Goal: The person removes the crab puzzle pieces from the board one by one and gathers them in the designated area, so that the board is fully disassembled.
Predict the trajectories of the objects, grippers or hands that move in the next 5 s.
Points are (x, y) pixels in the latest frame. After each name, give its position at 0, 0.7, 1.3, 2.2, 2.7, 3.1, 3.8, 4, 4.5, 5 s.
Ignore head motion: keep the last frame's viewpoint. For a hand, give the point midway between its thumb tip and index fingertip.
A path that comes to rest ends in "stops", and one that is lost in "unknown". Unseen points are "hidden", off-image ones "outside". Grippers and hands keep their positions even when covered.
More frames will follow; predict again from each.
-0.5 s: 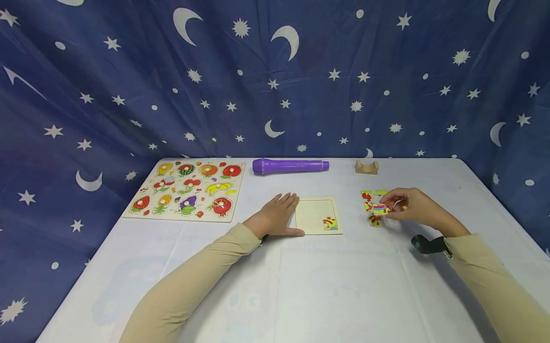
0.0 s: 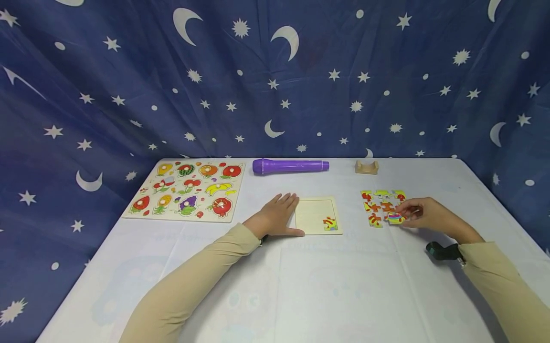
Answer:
right hand: (397, 219) (395, 222) (381, 222) (369, 218) (332, 223) (329, 225) (328, 228) (328, 227) (326, 226) (325, 222)

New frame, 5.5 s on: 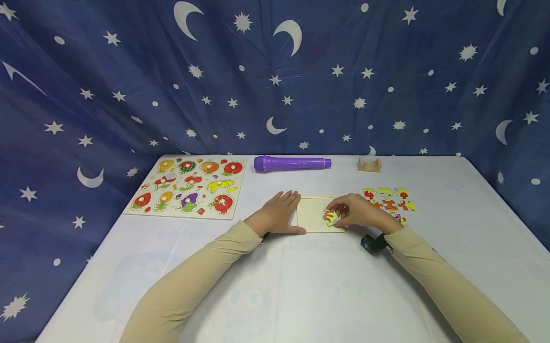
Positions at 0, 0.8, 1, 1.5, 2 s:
yellow corner puzzle piece with red crab legs: (332, 217) (374, 208) (398, 208) (415, 218) (413, 219)
right hand: (330, 219) (374, 210) (399, 210) (414, 220) (415, 221)

